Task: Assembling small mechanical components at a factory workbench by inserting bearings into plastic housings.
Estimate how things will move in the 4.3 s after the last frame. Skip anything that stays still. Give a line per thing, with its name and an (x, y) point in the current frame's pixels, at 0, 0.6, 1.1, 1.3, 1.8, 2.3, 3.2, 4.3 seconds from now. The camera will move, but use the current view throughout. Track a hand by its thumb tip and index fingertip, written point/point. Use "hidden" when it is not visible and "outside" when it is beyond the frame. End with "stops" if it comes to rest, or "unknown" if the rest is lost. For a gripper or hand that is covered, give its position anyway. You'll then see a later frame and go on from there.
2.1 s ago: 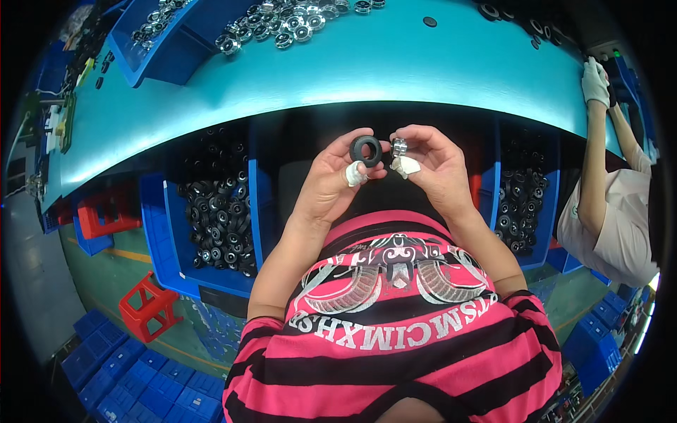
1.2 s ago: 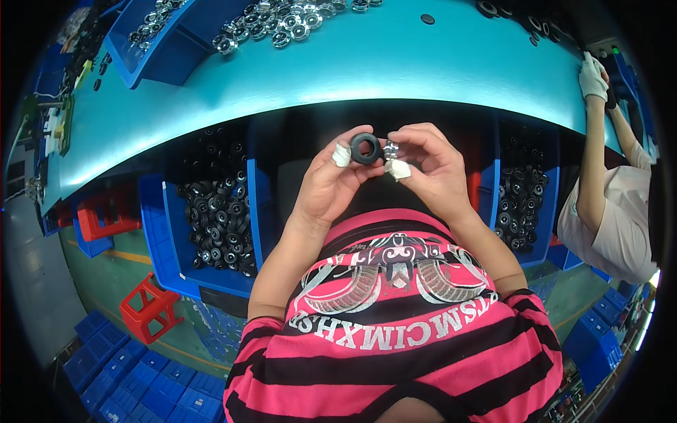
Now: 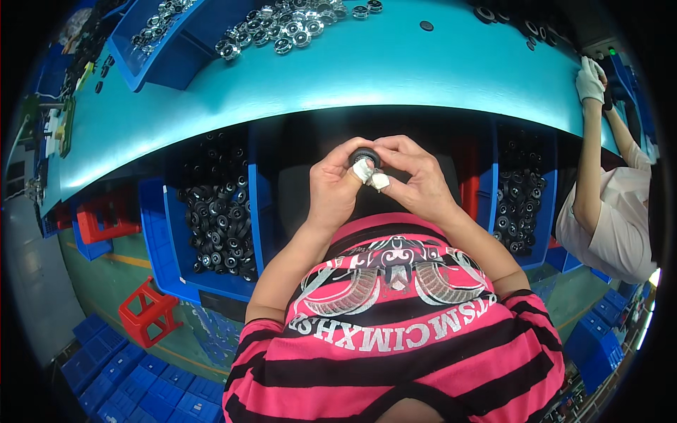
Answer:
black rubber tire: (365, 159) (369, 155) (364, 154) (368, 147) (375, 151) (380, 153) (372, 159) (369, 159)
chrome wheel hub: (366, 162) (370, 159) (367, 156) (369, 150) (376, 153) (380, 155) (373, 159) (369, 159)
left hand: (371, 163)/(371, 144) (374, 159)/(375, 138) (367, 153)/(371, 137) (370, 156)/(370, 129) (374, 168)/(372, 132) (371, 170)/(376, 137) (367, 157)/(372, 141) (370, 172)/(368, 144)
right hand: (376, 180)/(371, 154) (379, 173)/(372, 146) (376, 173)/(370, 148) (382, 162)/(374, 141) (380, 155)/(372, 146) unknown

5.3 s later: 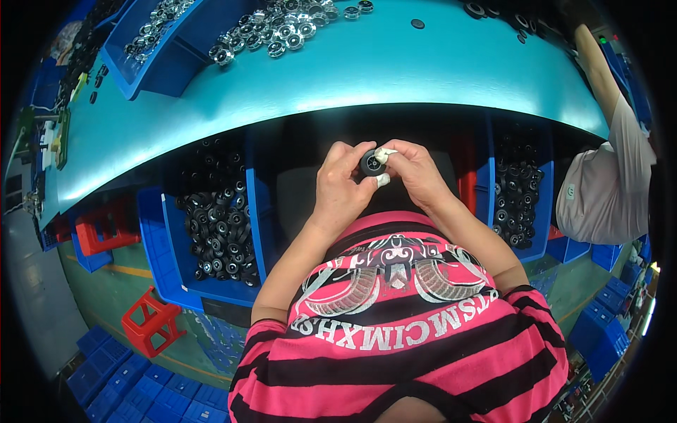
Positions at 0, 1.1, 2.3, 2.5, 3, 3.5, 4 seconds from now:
black rubber tire: hidden (470, 16) (351, 133) (357, 133) (355, 137) (358, 142) (367, 144)
chrome wheel hub: (351, 13) (351, 13) (351, 13) (351, 13) (355, 15) (388, 9) (399, 148)
left hand: (375, 176)/(373, 147) (323, 162)/(316, 135) (325, 125)/(362, 117) (325, 119)/(369, 115) (323, 122)/(370, 120) (325, 129)/(372, 127) (341, 134)/(369, 121)
right hand: (382, 155)/(374, 161) (466, 29)/(478, 17) (396, 77)/(388, 49) (361, 18)/outside (359, 21)/(347, 5) (379, 35)/(370, 12) (403, 156)/(393, 132)

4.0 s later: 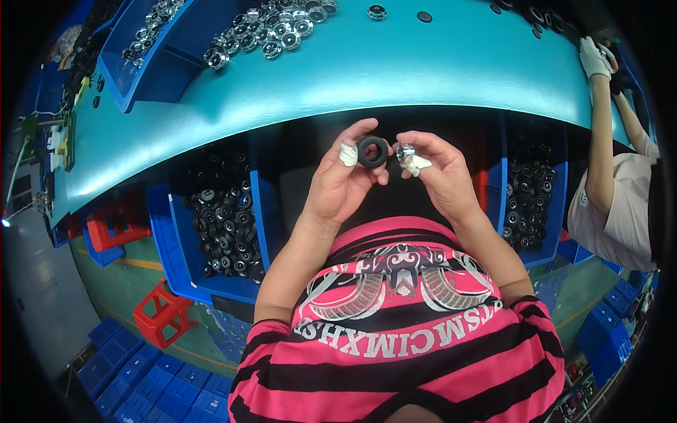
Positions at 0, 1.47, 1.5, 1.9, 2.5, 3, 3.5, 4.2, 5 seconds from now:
chrome wheel hub: (405, 153) (402, 149) (403, 149) (387, 153) (380, 157) (368, 159) (366, 155) (368, 151) (368, 148)
left hand: (343, 141)/(373, 125) (340, 145)/(365, 130) (340, 145)/(366, 129) (354, 150)/(379, 133) (374, 154)/(381, 135) (371, 156)/(374, 143) (370, 157)/(370, 137) (371, 148)/(372, 135) (373, 147)/(372, 131)
right hand: (409, 163)/(399, 137) (406, 164)/(401, 137) (407, 164)/(403, 137) (391, 169)/(397, 147) (389, 168)/(385, 149) (383, 171)/(373, 149) (378, 165)/(370, 147) (379, 162)/(374, 142) (383, 159)/(378, 141)

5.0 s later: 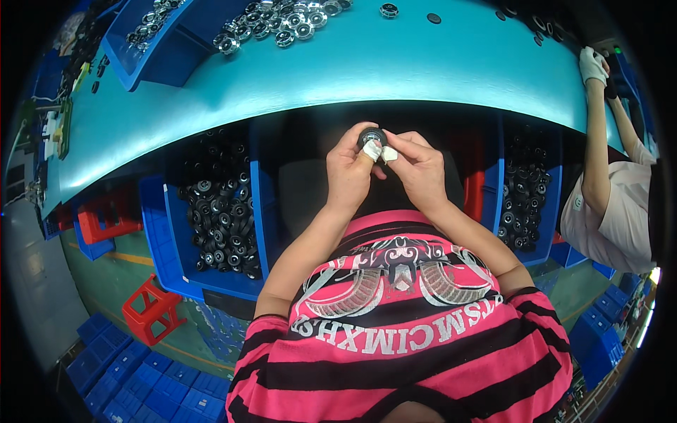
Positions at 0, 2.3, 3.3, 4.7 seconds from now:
left hand: (377, 140)/(376, 125) (374, 149)/(377, 135) (381, 166)/(382, 135) (379, 163)/(376, 139)

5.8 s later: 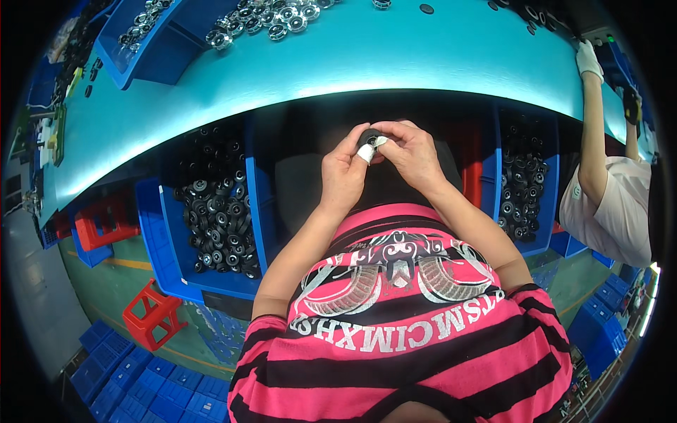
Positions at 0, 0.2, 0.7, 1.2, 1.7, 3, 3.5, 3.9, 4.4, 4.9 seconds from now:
black rubber tire: hidden hidden hidden hidden hidden outside (355, 137) (352, 143) stops
chrome wheel hub: (381, 2) (381, 2) (381, 2) (381, 2) (381, 2) (381, 2) (381, 2) (383, 9) (401, 137) (396, 146)
left hand: (370, 146)/(371, 125) (370, 150)/(369, 127) (359, 141)/(360, 125) (363, 144)/(364, 127) (374, 157)/(365, 129) (303, 158)/(299, 133) (326, 125)/(357, 111) (321, 133)/(353, 117) stops
right hand: (379, 141)/(372, 130) (379, 141)/(372, 131) (378, 148)/(369, 133) (384, 142)/(371, 128) (385, 140)/(364, 135) outside (390, 83)/(385, 59) (385, 15)/(376, 2) (400, 151)/(393, 123) (394, 166)/(385, 136)

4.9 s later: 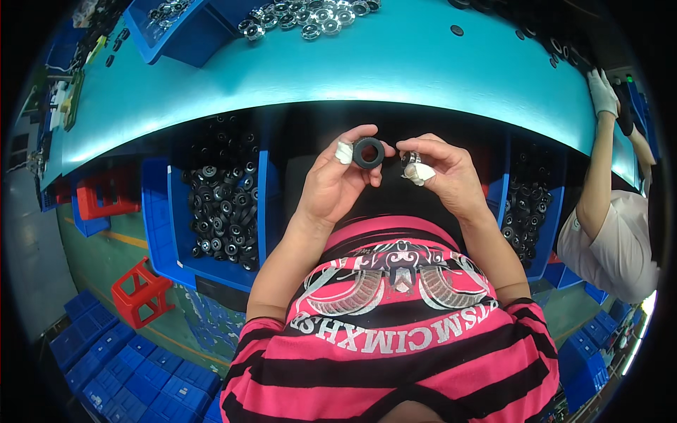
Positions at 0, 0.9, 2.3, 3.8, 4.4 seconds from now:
black rubber tire: (368, 152) (379, 158) (369, 152) (374, 157) (387, 149)
chrome wheel hub: (410, 159) (389, 161) (369, 154) (373, 158) (387, 152)
left hand: (343, 141)/(373, 127) (392, 178)/(382, 139) (367, 147)/(377, 137) (371, 149)/(381, 142) (390, 169)/(391, 132)
right hand: (406, 178)/(401, 148) (389, 174)/(384, 146) (389, 164)/(387, 137) (386, 171)/(381, 151) (393, 159)/(385, 145)

